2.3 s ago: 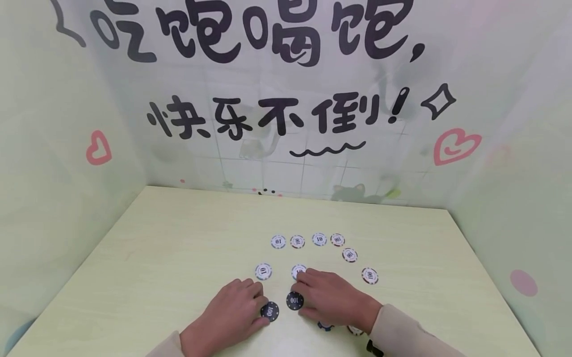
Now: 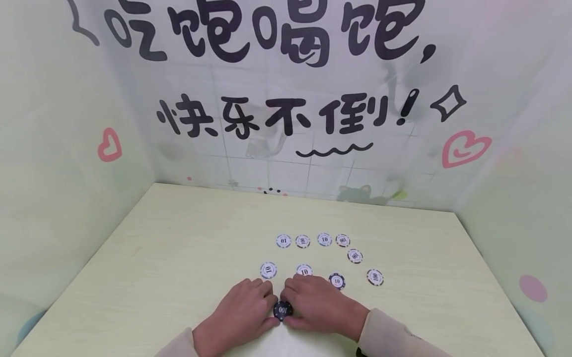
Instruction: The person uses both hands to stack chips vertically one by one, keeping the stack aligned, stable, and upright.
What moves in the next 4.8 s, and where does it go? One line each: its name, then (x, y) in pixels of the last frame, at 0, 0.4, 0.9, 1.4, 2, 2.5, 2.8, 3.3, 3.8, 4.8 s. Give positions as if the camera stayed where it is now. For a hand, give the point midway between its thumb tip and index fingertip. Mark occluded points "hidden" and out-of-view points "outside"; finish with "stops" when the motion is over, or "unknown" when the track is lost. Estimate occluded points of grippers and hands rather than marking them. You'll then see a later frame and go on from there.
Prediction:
white and red 100 poker chip: (360, 326) (360, 326) (360, 326) (360, 326) (360, 326) (360, 326) (362, 324) (362, 325) (361, 323) (343, 317)
right hand: (277, 309) (275, 308) (289, 308) (312, 310) (331, 319) (351, 325) (354, 325) (354, 325) (353, 324) (336, 317)

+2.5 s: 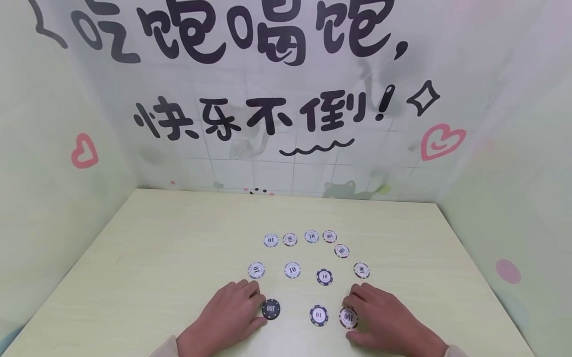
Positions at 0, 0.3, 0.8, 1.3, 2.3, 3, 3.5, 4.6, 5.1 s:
white and red 100 poker chip: (349, 317) (348, 318) (348, 319) (348, 317) (330, 312) (305, 307) (290, 308) (273, 308) (271, 308)
right hand: (338, 319) (341, 319) (341, 319) (340, 318) (323, 313) (299, 309) (283, 308) (268, 306) (265, 306)

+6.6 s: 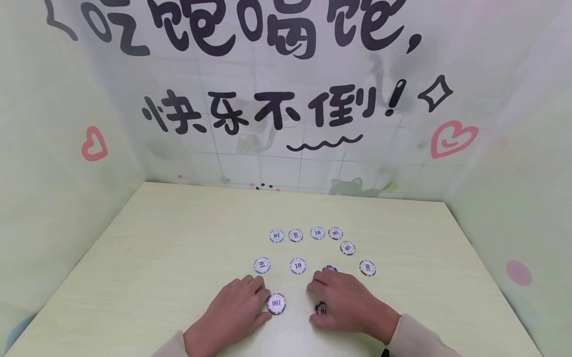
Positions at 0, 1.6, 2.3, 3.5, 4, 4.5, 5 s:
dark blue 10 poker chip: (322, 309) (324, 311) (321, 308) (302, 302) (291, 302) (283, 301) (279, 301)
right hand: (303, 303) (317, 312) (315, 309) (296, 303) (285, 302) (277, 302) (273, 301)

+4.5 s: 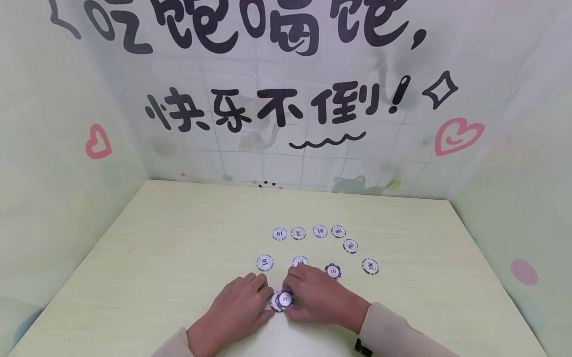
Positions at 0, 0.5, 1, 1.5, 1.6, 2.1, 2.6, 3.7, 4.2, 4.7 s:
right hand: (280, 300) (276, 299) (275, 300) (273, 300) (274, 300) (281, 299) (297, 296) (324, 275) stops

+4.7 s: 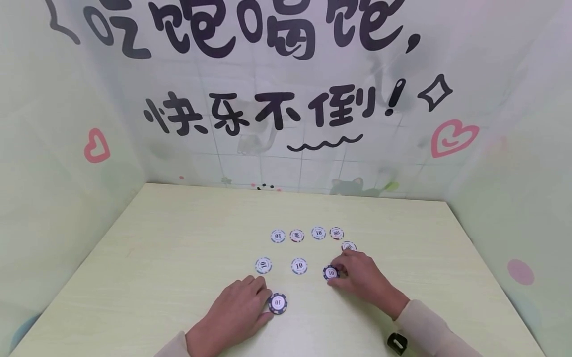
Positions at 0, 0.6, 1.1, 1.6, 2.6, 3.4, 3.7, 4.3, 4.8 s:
dark blue 10 poker chip: (331, 273) (331, 272) (330, 272) (322, 277) (306, 286) (291, 294) (287, 296) (281, 299) (279, 301)
right hand: (322, 275) (324, 273) (323, 274) (315, 278) (299, 287) (284, 296) (280, 297) (273, 301) (271, 302)

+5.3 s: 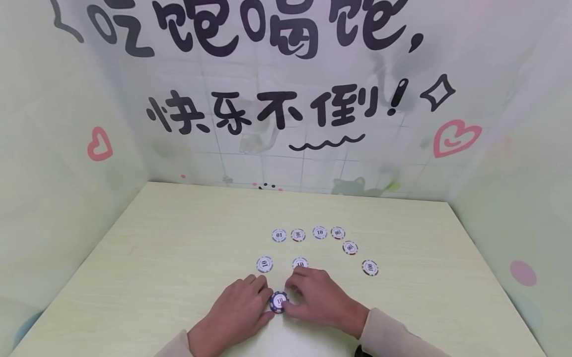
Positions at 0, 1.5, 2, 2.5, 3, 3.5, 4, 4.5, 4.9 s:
white and red 100 poker chip: (370, 267) (370, 267) (370, 267) (370, 266) (369, 266) (363, 268) (352, 270) (343, 272) (337, 274)
right hand: (277, 296) (358, 271) (360, 268) (360, 268) (359, 268) (353, 269) (342, 272) (334, 274) (327, 275)

